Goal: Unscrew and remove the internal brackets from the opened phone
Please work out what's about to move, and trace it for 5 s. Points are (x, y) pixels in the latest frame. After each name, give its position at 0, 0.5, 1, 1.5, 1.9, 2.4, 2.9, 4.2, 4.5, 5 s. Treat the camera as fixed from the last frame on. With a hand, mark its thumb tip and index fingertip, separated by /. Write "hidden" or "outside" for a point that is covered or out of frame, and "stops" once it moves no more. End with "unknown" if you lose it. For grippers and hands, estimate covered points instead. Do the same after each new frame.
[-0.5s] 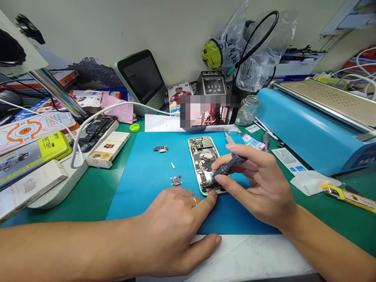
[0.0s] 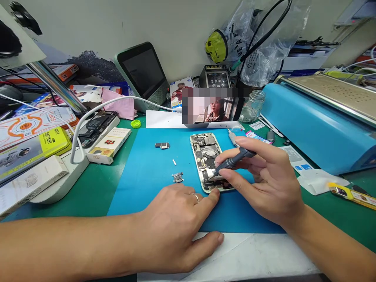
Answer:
dark grey precision screwdriver: (233, 161) (353, 185) (323, 231) (310, 234) (307, 231) (300, 225) (292, 223) (290, 217) (289, 217) (286, 216)
left hand: (222, 234)/(220, 195) (223, 213)/(222, 206) (227, 219)/(225, 202) (224, 215)/(229, 215) (223, 216)/(229, 216) (223, 218)/(221, 224) (225, 221)/(220, 225) (222, 218)/(222, 222) (222, 219)/(223, 225) (221, 219)/(223, 225)

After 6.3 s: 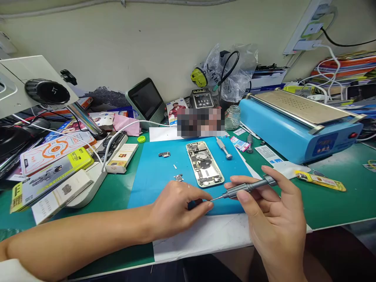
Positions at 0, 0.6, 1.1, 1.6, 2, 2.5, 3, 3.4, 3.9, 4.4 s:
dark grey precision screwdriver: (244, 188) (249, 176) (212, 159) (205, 162) (204, 161) (203, 162) (195, 175) (197, 173) (202, 163) (201, 163)
left hand: (212, 204)/(215, 206) (213, 213)/(213, 197) (215, 219)/(205, 181) (216, 220)/(204, 188) (216, 221)/(203, 186) (216, 220)/(204, 186) (215, 221)/(202, 202) (215, 220)/(203, 195) (216, 220)/(204, 183) (215, 219)/(204, 184)
right hand: (239, 187)/(262, 166) (240, 177)/(263, 153) (207, 168)/(214, 143) (203, 170)/(202, 148) (203, 169)/(200, 148) (201, 171)/(199, 150) (202, 182)/(190, 175) (202, 180)/(192, 167) (203, 171)/(200, 149) (202, 171)/(198, 151)

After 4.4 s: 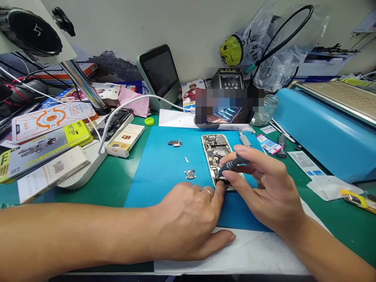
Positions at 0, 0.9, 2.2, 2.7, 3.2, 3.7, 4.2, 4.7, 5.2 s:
dark grey precision screwdriver: (231, 164) (232, 164) (232, 168) (229, 168) (230, 169) (230, 167) (293, 152) (268, 141) (253, 173)
left hand: (235, 236)/(222, 188) (235, 236)/(221, 189) (232, 236)/(214, 212) (233, 237)/(215, 210) (233, 236)/(215, 211) (232, 235)/(214, 212) (233, 234)/(229, 187) (231, 234)/(232, 194) (230, 235)/(230, 194)
right hand: (226, 173)/(236, 148) (226, 171)/(236, 147) (240, 169)/(230, 156) (232, 168)/(227, 157) (230, 170)/(226, 158) (226, 171)/(225, 155) (271, 156)/(317, 120) (258, 148)/(264, 127) (247, 159)/(239, 149)

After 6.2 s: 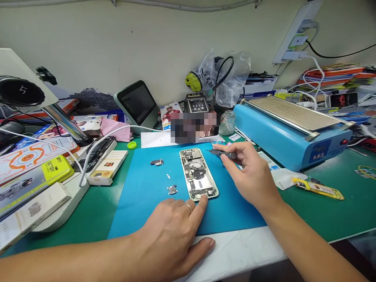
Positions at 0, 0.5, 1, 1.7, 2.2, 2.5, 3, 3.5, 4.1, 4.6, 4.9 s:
dark grey precision screwdriver: (224, 154) (217, 165) (210, 165) stops
silver precision screwdriver: (216, 151) (216, 151) (216, 151) (219, 157) (216, 160) (216, 160) (216, 165) (218, 164) (216, 160) (215, 163) (215, 165)
right hand: (222, 155)/(226, 152) (213, 167)/(212, 172) (231, 151)/(225, 149) (218, 163)/(218, 172) (214, 164)/(224, 177) (212, 164)/(225, 178) (216, 183)/(220, 181) (215, 178)/(222, 181) (215, 174)/(221, 178) (225, 158)/(217, 169) (231, 156)/(216, 168)

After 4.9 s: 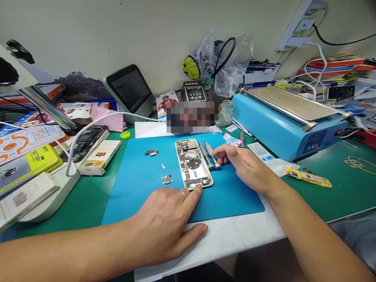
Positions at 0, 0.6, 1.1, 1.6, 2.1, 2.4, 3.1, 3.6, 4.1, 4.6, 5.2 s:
silver precision screwdriver: (211, 154) (216, 153) (218, 150) (227, 144) (224, 140) (170, 151) (167, 151) (224, 183) (215, 179) (218, 178) (218, 175)
small black phone speaker module: (152, 153) (152, 153) (152, 153) (152, 153) (152, 153) (152, 153) (159, 148) (205, 180) hidden hidden hidden
left hand: (204, 224)/(203, 190) (205, 224)/(202, 190) (206, 226)/(201, 191) (207, 226)/(202, 189) (207, 226)/(201, 189) (208, 225)/(200, 190) (207, 226)/(203, 190) (208, 227)/(204, 189) (208, 225)/(203, 179) stops
right hand: (229, 145)/(212, 158) (222, 144)/(218, 160) (220, 155)/(210, 152) (222, 145)/(220, 144) (215, 144)/(216, 149) (168, 152)/(166, 147) (169, 151)/(165, 148) (219, 178)/(208, 177) (213, 179)/(206, 180) (210, 178)/(203, 179) (205, 176)/(200, 179)

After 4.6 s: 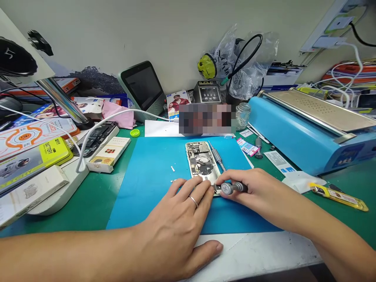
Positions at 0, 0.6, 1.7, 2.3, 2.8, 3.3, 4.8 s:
silver precision screwdriver: (233, 188) (234, 185) (233, 184) (244, 158) (250, 155) (282, 150) (260, 146)
left hand: (222, 243)/(219, 190) (223, 242)/(218, 191) (222, 242)/(220, 193) (219, 239)/(222, 192) (222, 243)/(224, 192) stops
right hand: (223, 188)/(214, 187) (219, 185)/(212, 187) (232, 180)/(221, 184) (235, 156)/(235, 164) (236, 153)/(237, 163) (278, 139)/(255, 147) (250, 146)/(259, 126)

